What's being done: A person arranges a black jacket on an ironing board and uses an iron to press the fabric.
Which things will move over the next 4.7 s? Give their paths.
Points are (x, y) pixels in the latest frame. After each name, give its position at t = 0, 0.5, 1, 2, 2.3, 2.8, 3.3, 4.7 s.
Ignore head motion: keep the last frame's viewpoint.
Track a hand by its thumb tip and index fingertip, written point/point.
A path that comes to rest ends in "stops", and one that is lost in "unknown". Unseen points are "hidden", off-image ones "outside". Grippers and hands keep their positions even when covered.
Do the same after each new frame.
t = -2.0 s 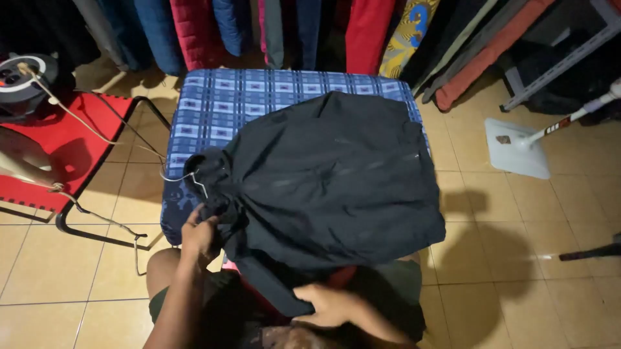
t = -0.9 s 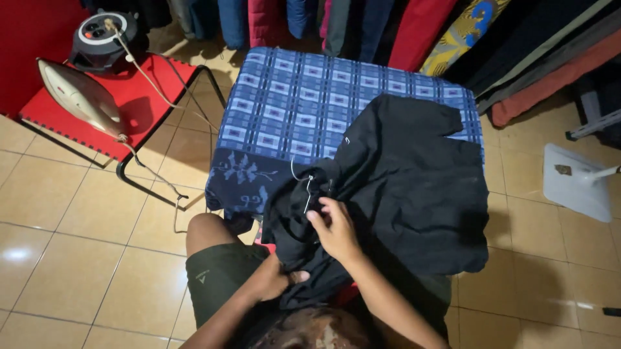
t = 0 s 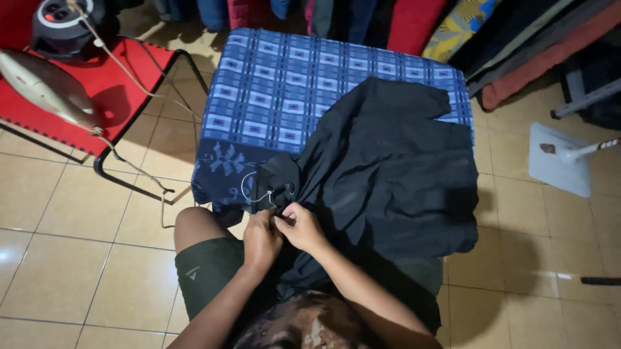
black hooded jacket: (374, 184) (376, 186) (372, 186) (366, 191) (367, 191) (368, 188) (368, 188) (361, 187)
white wire hanger: (268, 196) (266, 198) (247, 194) (258, 189) (255, 209) (291, 224) (325, 241) hidden
left hand: (273, 221)/(275, 215) (279, 208)/(280, 215) (260, 203)/(258, 216) (256, 169)/(259, 173) (240, 164)/(245, 168) (258, 192)/(261, 201) (359, 258)/(349, 262) (246, 215)/(241, 220)
right hand: (274, 220)/(283, 214) (283, 220)/(281, 219) (338, 207)/(337, 206) (281, 283)/(292, 281) (278, 287)/(291, 282) (317, 232)/(297, 233) (354, 308)/(349, 267) (442, 251)/(453, 257)

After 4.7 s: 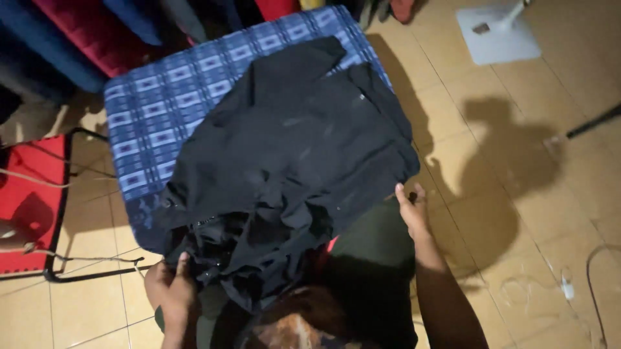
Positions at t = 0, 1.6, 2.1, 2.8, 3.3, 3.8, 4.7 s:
black hooded jacket: (286, 170) (269, 159) (322, 161) (290, 170) (286, 170) (284, 172) (272, 192)
left hand: (185, 254)/(185, 260) (215, 215)/(199, 212) (196, 165)/(192, 154) (287, 195)/(277, 178) (282, 226)/(276, 211) (293, 212)/(275, 205) (299, 250)/(292, 251)
right hand: (399, 186)/(416, 185) (352, 142)/(364, 132) (484, 184)/(467, 174) (353, 176)/(349, 167) (284, 174)/(283, 163) (288, 180)/(284, 177) (286, 172)/(272, 178)

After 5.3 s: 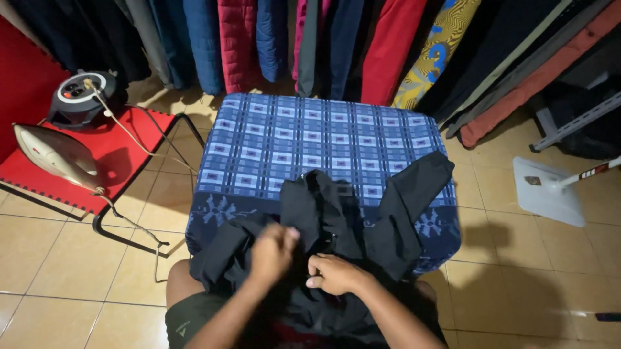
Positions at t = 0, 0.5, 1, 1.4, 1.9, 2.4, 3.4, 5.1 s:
black hooded jacket: (325, 254) (323, 260) (319, 268) (327, 252) (319, 174) (320, 176) (275, 216) (274, 215)
left hand: (299, 238)/(290, 242) (274, 230)/(272, 230) (244, 250)/(239, 221) (202, 185)/(202, 177) (277, 163)/(259, 145) (284, 229)/(268, 231) (136, 306)/(127, 308) (321, 172)/(323, 169)
right hand: (310, 280)/(315, 272) (348, 224)/(355, 215) (369, 252)/(369, 222) (425, 240)/(426, 225) (376, 186)/(383, 171) (399, 220)/(428, 212) outside/(363, 344) (530, 254)/(529, 241)

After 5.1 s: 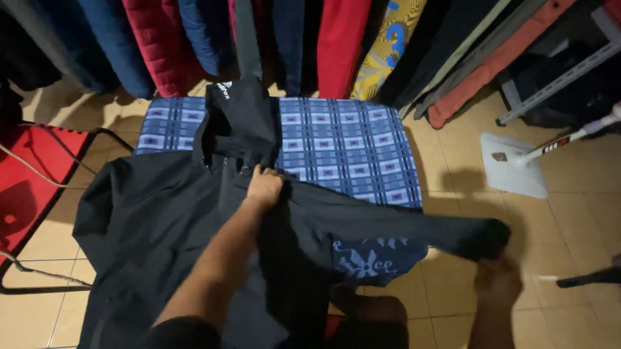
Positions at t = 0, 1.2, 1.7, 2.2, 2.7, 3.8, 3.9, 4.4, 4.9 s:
black hooded jacket: (228, 242) (214, 244) (213, 243) (219, 238) (218, 241) (211, 238) (213, 236) (202, 234) (207, 228)
left hand: (278, 186)/(281, 181) (252, 272)/(257, 251) (263, 193)/(259, 190) (224, 169)/(221, 163) (288, 233)/(281, 205) (125, 199)/(119, 195) (190, 193)/(183, 192) (224, 251)/(230, 220) (241, 178)/(238, 166)
right hand: (501, 259)/(500, 243) (420, 302)/(427, 297) (425, 274)/(425, 274) (418, 209)/(431, 211) (422, 219)/(438, 220) (386, 210)/(399, 195) (381, 207)/(395, 189) (348, 200)/(356, 183) (298, 232)/(292, 210)

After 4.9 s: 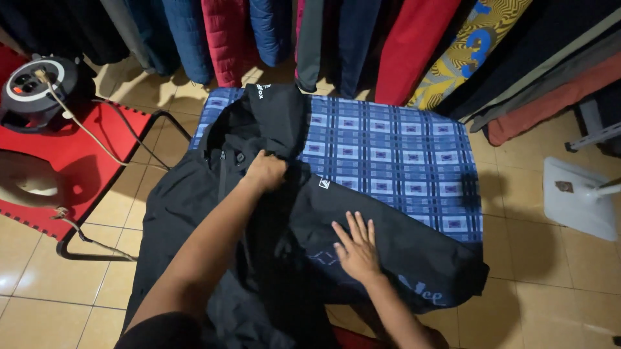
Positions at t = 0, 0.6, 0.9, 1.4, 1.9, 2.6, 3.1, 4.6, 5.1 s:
cream electric iron: (27, 181) (27, 181) (27, 181) (27, 181) (27, 181) (27, 181) (27, 181) (27, 181) (5, 167)
left hand: (286, 180)/(284, 167) (336, 220)/(328, 192) (284, 242)/(301, 223) (336, 212)/(327, 189) (343, 216)/(329, 191) (304, 180)/(284, 158) (324, 227)/(304, 201) (228, 191)/(232, 188) (42, 179)/(22, 189)
right hand: (338, 247)/(335, 223) (390, 230)/(387, 207) (380, 252)/(379, 229) (344, 222)/(357, 201) (422, 227)/(450, 220) (412, 229)/(433, 215) (399, 235)/(417, 217) unknown

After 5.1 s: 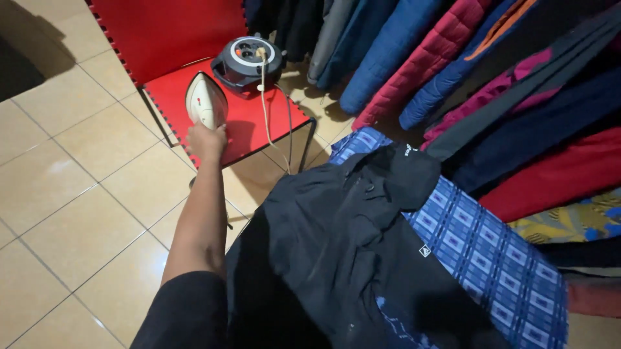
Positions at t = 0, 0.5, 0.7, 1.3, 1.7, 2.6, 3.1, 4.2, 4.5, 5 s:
cream electric iron: (207, 105) (167, 100) (240, 138) outside (442, 312) (412, 261) (412, 269) (434, 290) (442, 299) (466, 326)
left hand: (223, 127)/(204, 125) (191, 109)/(163, 122) (274, 149)/(239, 159) outside (404, 256)/(411, 245) (387, 232)/(392, 215) stops

